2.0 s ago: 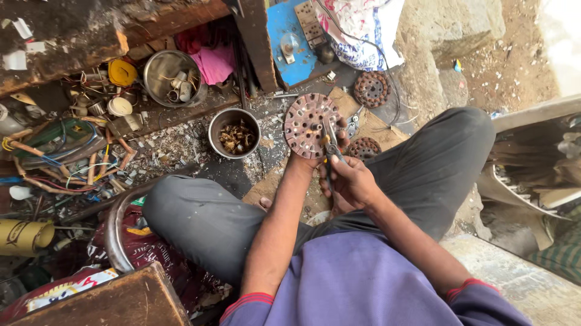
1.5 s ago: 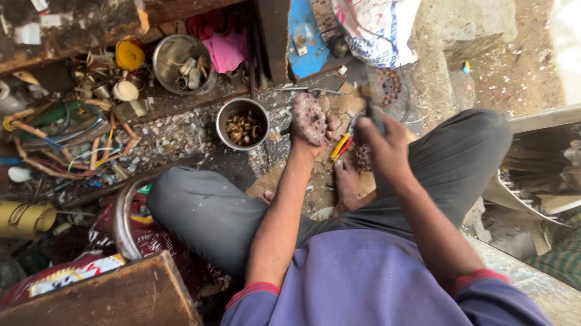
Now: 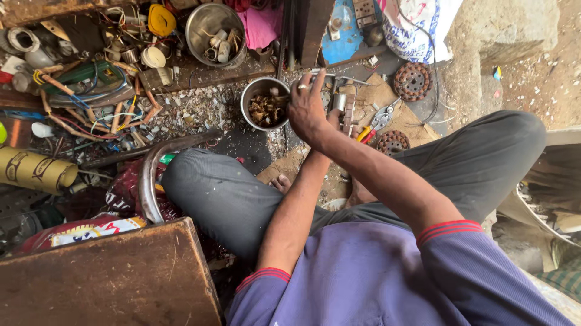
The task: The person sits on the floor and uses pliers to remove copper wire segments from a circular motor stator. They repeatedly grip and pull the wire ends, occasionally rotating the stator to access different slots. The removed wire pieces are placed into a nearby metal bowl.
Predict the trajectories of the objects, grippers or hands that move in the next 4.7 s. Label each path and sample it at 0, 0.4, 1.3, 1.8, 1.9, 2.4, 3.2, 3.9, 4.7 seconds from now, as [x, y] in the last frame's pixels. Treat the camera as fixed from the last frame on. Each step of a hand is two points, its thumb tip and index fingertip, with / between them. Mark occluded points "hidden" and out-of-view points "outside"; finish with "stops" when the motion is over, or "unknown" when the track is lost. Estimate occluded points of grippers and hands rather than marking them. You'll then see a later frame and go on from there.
round slotted motor stator with white inserts: [345, 110] [343, 110] [344, 119] [359, 128] [358, 125] [372, 112] [389, 119] [428, 124] [438, 126]
blue-handled pliers: [284, 99] [281, 94] [345, 145] stops
left hand: [337, 111]/[346, 116] [331, 109]/[340, 115] [336, 96]/[366, 100] [324, 122]/[324, 128] [327, 121]/[328, 121] [355, 114]/[348, 94] [375, 111]/[374, 95] [404, 108]/[411, 102] [408, 109]/[416, 106]
right hand: [293, 110]/[287, 94] [301, 108]/[300, 102] [383, 111]/[372, 103] [376, 119]/[374, 120] [379, 116]/[376, 117] [408, 102]/[395, 100] [415, 108]/[411, 100] [462, 117]/[450, 110] [470, 124]/[464, 119]

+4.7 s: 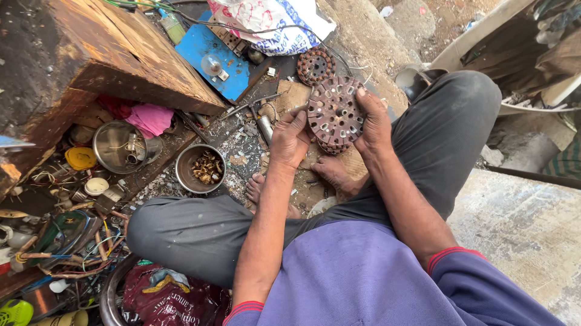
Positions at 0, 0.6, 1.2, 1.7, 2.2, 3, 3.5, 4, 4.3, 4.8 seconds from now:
round slotted motor stator with white inserts: [336, 111] [332, 116] [331, 110] [315, 115] [306, 118] [312, 121] [311, 119] stops
left hand: [301, 114]/[306, 106] [307, 122]/[304, 112] [317, 124]/[304, 98] [349, 151]/[290, 93] [338, 143]/[308, 105] [341, 141]/[316, 113] [338, 140]/[316, 114] [336, 138]/[307, 110] [335, 136]/[316, 113] [329, 131]/[307, 106]
right hand: [360, 93]/[354, 90] [351, 96]/[341, 94] [353, 99]/[352, 89] [327, 118]/[332, 104] [332, 109]/[326, 106] [339, 110]/[330, 109] [332, 115]/[327, 107] [334, 106]/[330, 106] [334, 113]/[331, 98] [327, 105]/[329, 98]

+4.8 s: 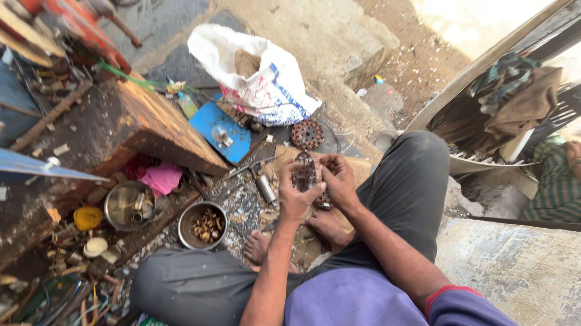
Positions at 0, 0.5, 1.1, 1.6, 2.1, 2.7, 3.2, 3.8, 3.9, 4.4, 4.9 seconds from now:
round slotted motor stator with white inserts: [306, 174] [309, 177] [312, 180] [313, 181] [312, 181] [310, 182] [319, 186] stops
left hand: [324, 185]/[304, 165] [333, 191]/[313, 166] [329, 199]/[315, 171] [331, 199]/[316, 173] [330, 196]/[302, 163] [330, 205]/[310, 169] [336, 208]/[320, 172] [335, 206]/[310, 168] [334, 206]/[309, 169] [332, 209]/[318, 167] [333, 207]/[317, 171]
right hand: [321, 166]/[322, 160] [327, 164]/[315, 162] [326, 168]/[323, 165] [327, 168]/[322, 163] [346, 155]/[344, 150] [329, 171]/[317, 162] [331, 167]/[324, 163] [336, 159]/[332, 154] [352, 150]/[360, 139] [332, 169]/[322, 161] [325, 167]/[319, 160]

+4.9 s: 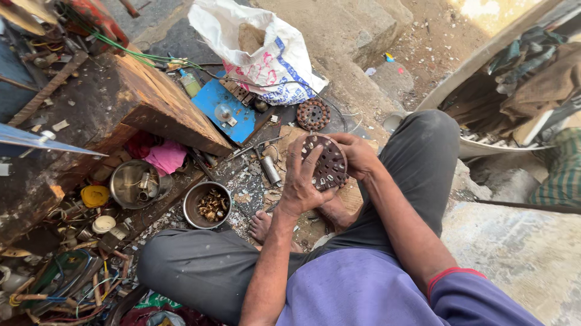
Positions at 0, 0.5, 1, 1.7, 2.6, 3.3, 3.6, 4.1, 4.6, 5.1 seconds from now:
round slotted motor stator with white inserts: [323, 163] [314, 161] [311, 163] [319, 157] [317, 165] [322, 176] [318, 170] [316, 169] [324, 170] [303, 165]
left hand: [336, 185]/[321, 147] [325, 188]/[315, 145] [328, 191]/[309, 139] [330, 185]/[315, 137] [329, 198]/[303, 158] [331, 198]/[306, 151] [332, 196]/[319, 157] [324, 193]/[304, 149] [328, 204]/[322, 152] [326, 189]/[309, 157]
right hand: [329, 145]/[323, 137] [316, 140]/[312, 134] [314, 142]/[312, 134] [328, 151]/[325, 144] [326, 142]/[317, 140] [345, 139]/[349, 125] [339, 148]/[327, 146] [325, 161]/[320, 157] [333, 153]/[328, 148] [325, 159]/[315, 152]

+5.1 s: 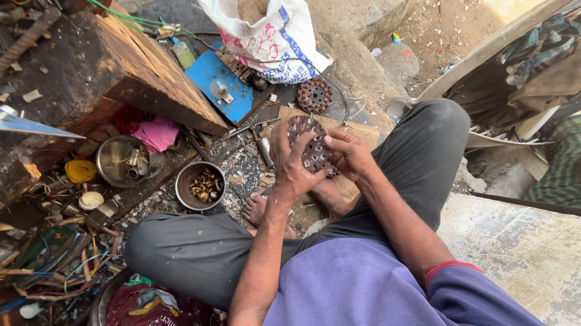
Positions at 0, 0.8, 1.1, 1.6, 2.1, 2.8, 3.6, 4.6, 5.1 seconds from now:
round slotted motor stator with white inserts: [305, 145] [307, 145] [303, 142] [318, 151] [306, 148] [301, 148] [318, 154] [309, 151] [307, 148]
left hand: [327, 171]/[312, 137] [332, 164]/[305, 130] [328, 161]/[297, 129] [331, 177]/[325, 136] [328, 165]/[309, 135] [326, 168]/[301, 133] [335, 177]/[321, 130] [335, 174]/[305, 132] [332, 169]/[304, 135]
right hand: [327, 139]/[318, 132] [326, 133]/[322, 131] [362, 117]/[376, 107] [327, 144]/[321, 140] [313, 138]/[309, 131] [313, 129]/[304, 122] [320, 141]/[318, 135] [342, 122]/[344, 118] [329, 133]/[320, 131]

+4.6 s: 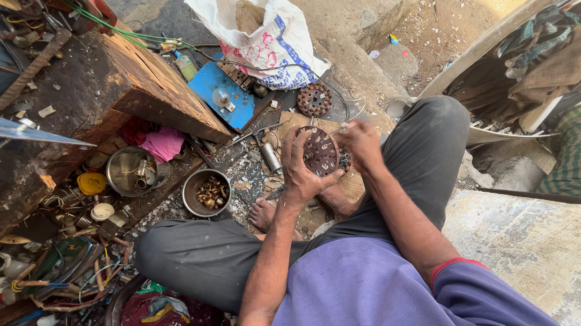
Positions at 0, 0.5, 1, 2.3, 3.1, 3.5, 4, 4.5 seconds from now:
left hand: [343, 174]/[311, 133] [339, 169]/[310, 136] [339, 164]/[305, 131] [337, 166]/[306, 133] [336, 165]/[319, 141] [334, 162]/[314, 142] [333, 163]/[304, 135] [338, 170]/[316, 136]
right hand: [347, 123]/[349, 120] [334, 134]/[326, 132] [328, 139]/[324, 136] [336, 134]/[336, 128] [330, 141]/[322, 136] [325, 140]/[321, 138] [348, 123]/[345, 122] [329, 139]/[322, 129]

